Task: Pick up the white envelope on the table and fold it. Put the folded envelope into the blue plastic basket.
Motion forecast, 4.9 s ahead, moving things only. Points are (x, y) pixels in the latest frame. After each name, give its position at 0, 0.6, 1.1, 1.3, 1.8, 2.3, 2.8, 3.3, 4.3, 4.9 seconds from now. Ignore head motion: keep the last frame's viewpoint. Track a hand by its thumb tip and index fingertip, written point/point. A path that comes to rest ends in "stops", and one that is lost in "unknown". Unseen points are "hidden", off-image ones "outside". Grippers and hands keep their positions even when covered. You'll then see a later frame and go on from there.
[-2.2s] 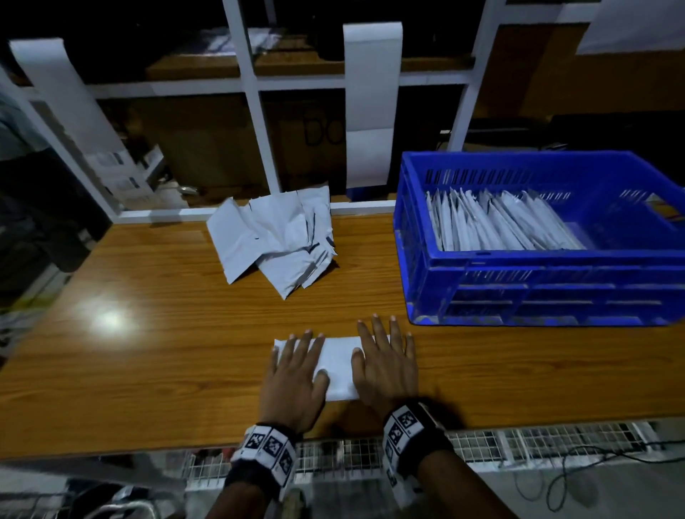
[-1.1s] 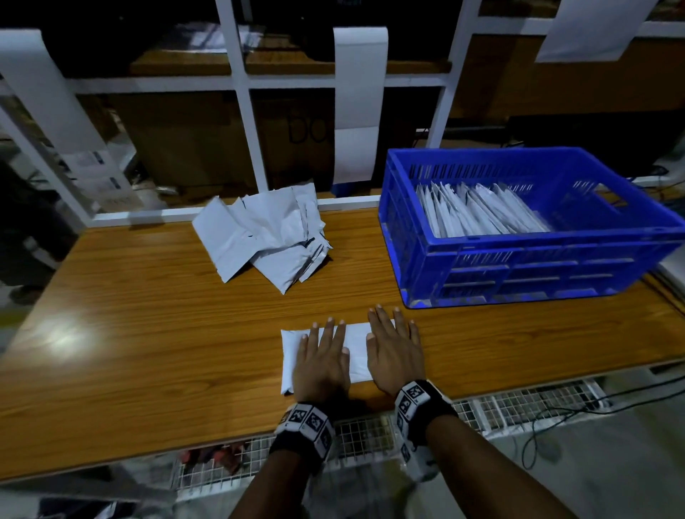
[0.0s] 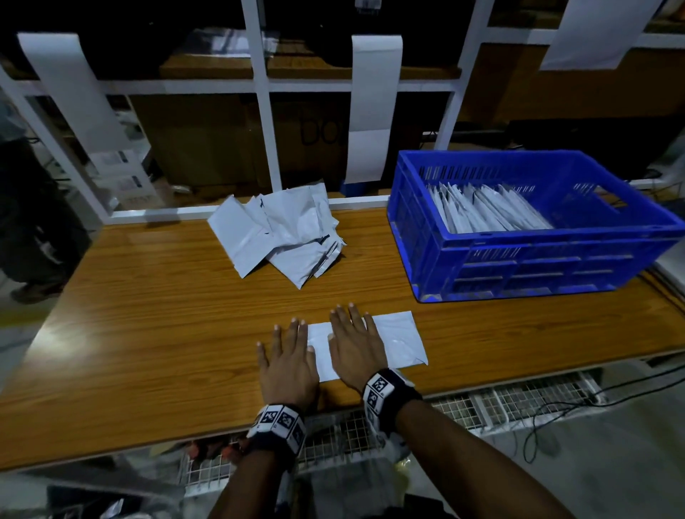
white envelope: (359, 346) (356, 347) (360, 346) (356, 346) (358, 345) (358, 346) (379, 348) (503, 323) (634, 178) (593, 174)
left hand: (309, 346)/(303, 323) (309, 347)/(301, 321) (310, 347)/(302, 321) (310, 347)/(302, 320) (308, 347)/(300, 321) (309, 348)/(302, 321) (307, 342)/(305, 318) (472, 334)/(432, 285) (577, 217)/(573, 177) (530, 216)/(499, 208)
right hand: (332, 336)/(335, 317) (355, 340)/(354, 313) (391, 331)/(402, 304) (359, 337)/(360, 304) (362, 343)/(363, 319) (398, 332)/(422, 308) (416, 327)/(430, 314) (557, 363)/(585, 345) (651, 213)/(653, 185) (611, 182)/(593, 168)

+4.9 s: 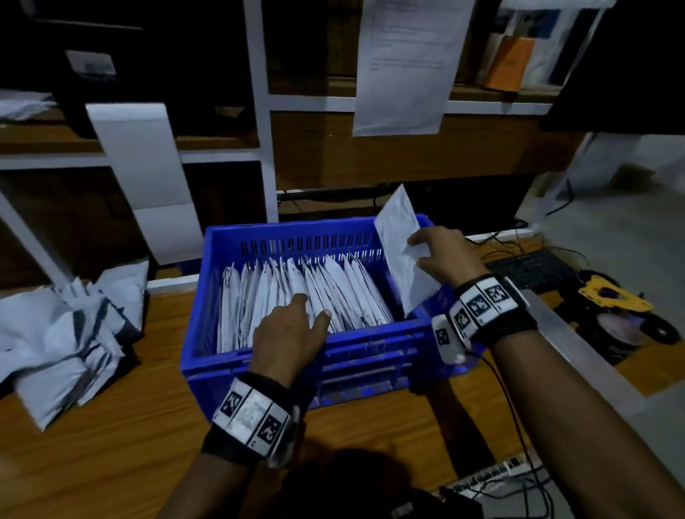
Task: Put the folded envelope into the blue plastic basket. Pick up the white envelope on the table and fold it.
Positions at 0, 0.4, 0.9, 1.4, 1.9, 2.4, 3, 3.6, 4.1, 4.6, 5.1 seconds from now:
white envelope: (407, 250) (399, 261) (380, 285) (370, 283) (370, 283) (370, 283) hidden hidden hidden hidden hidden
white envelope: (24, 332) (24, 332) (24, 332) (24, 332) (24, 332) (24, 332) (24, 332) (26, 345) outside (79, 494) outside
left hand: (328, 311)/(304, 298) (324, 305)/(298, 298) (319, 306)/(293, 299) (323, 305)/(303, 306) (289, 336)/(290, 330) outside/(97, 491) outside outside outside outside outside
right hand: (426, 258)/(410, 241) (416, 269)/(406, 269) (399, 286)/(389, 288) (391, 256)/(377, 264) (372, 322)/(362, 312) (229, 507)/(222, 462) (12, 474)/(4, 435) outside outside outside outside

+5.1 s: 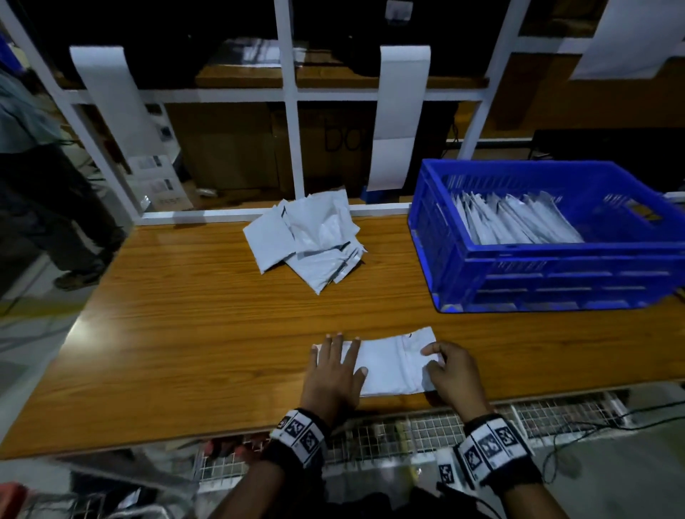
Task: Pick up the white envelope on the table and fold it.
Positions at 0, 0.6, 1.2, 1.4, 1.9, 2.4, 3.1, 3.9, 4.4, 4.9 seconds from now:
white envelope: (383, 365) (383, 367) (380, 367) (380, 369) (379, 371) (380, 366) (377, 369) (380, 372) (376, 323) (383, 353)
left hand: (362, 372)/(352, 354) (360, 365)/(356, 355) (363, 364)/(358, 336) (366, 356)/(359, 336) (378, 362)/(377, 341) (365, 358)/(355, 334) (354, 360)/(343, 336) (353, 348)/(350, 349) (346, 332)/(351, 325) (370, 352)/(363, 341)
right hand: (432, 362)/(422, 353) (390, 355)/(388, 342) (379, 364)/(377, 337) (393, 356)/(391, 336) (407, 359)/(405, 333) (405, 356)/(403, 335) (374, 358)/(371, 336) (394, 350)/(398, 344) (411, 308)/(407, 313) (422, 364)/(417, 370)

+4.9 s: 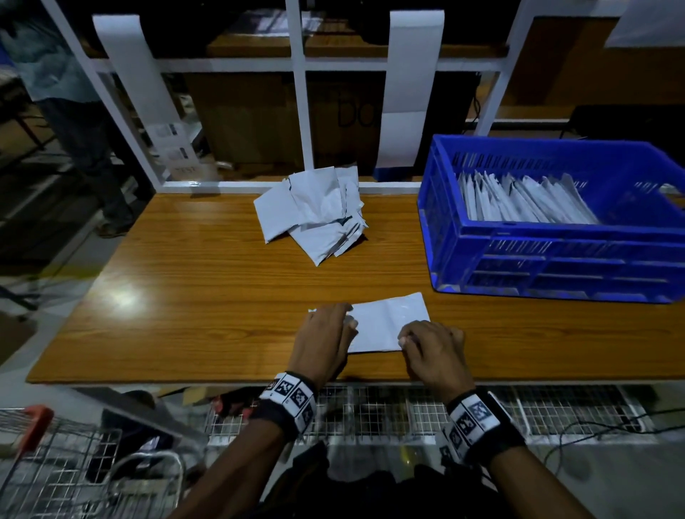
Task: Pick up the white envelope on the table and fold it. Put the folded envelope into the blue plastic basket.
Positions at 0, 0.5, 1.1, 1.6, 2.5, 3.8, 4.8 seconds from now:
white envelope: (372, 324) (374, 325) (367, 326) (371, 325) (369, 329) (373, 318) (653, 336)
left hand: (354, 320)/(351, 310) (356, 317)/(350, 305) (337, 317)/(332, 294) (333, 318)/(332, 296) (335, 318)/(335, 296) (365, 306)/(358, 295) (607, 292)/(611, 291)
right hand: (407, 337)/(401, 341) (376, 315)/(378, 295) (372, 304)/(379, 286) (362, 313)/(359, 291) (357, 315)/(357, 295) (384, 315)/(395, 307) (662, 353)/(666, 345)

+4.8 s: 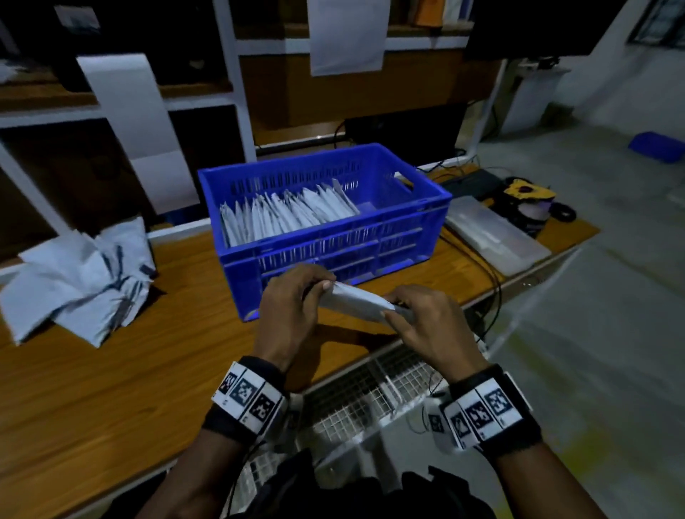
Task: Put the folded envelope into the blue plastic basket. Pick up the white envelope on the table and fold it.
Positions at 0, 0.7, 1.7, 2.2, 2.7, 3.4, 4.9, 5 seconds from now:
white envelope: (359, 303) (392, 153) (377, 169) (369, 193) (353, 206) (347, 184) hidden hidden
left hand: (326, 278)/(331, 275) (339, 167)/(322, 141) (339, 199)/(325, 197) (339, 201)/(325, 207) (338, 202)/(326, 211) (336, 200)/(329, 205) (49, 407)/(59, 401) (24, 402)/(32, 395)
right hand: (386, 309)/(388, 301) (407, 152)/(410, 156) (378, 140)/(377, 136) (377, 183)/(371, 175) (346, 221)/(360, 217) (362, 176)/(359, 158) (123, 355)/(119, 333) (99, 351)/(97, 332)

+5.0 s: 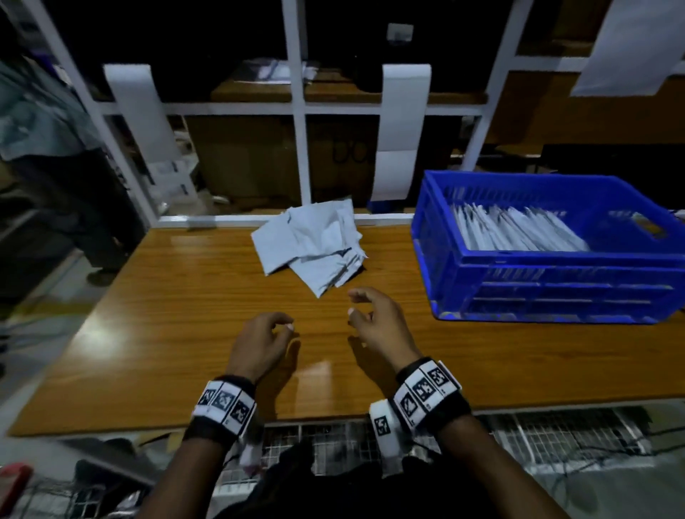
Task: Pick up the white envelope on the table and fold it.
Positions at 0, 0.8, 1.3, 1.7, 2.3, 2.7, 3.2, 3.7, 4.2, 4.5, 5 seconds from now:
white envelope: (318, 230) (318, 228) (315, 237) (327, 324) (317, 331) (314, 300) (321, 330) (318, 337) (324, 333) stops
left hand: (287, 325)/(289, 321) (261, 312)/(257, 291) (260, 308)/(258, 289) (270, 316)/(271, 312) (298, 319)/(292, 320) (286, 274)/(284, 279) (276, 311)/(268, 308) (336, 336)/(337, 324) stops
right hand: (348, 306)/(346, 290) (325, 252)/(318, 245) (334, 244)/(326, 233) (354, 314)/(343, 300) (336, 321)/(336, 313) (344, 310)/(348, 311) (344, 310)/(346, 299) (353, 339)/(351, 321) (349, 336)/(355, 317) (348, 341)/(362, 320) (351, 332)/(360, 313)

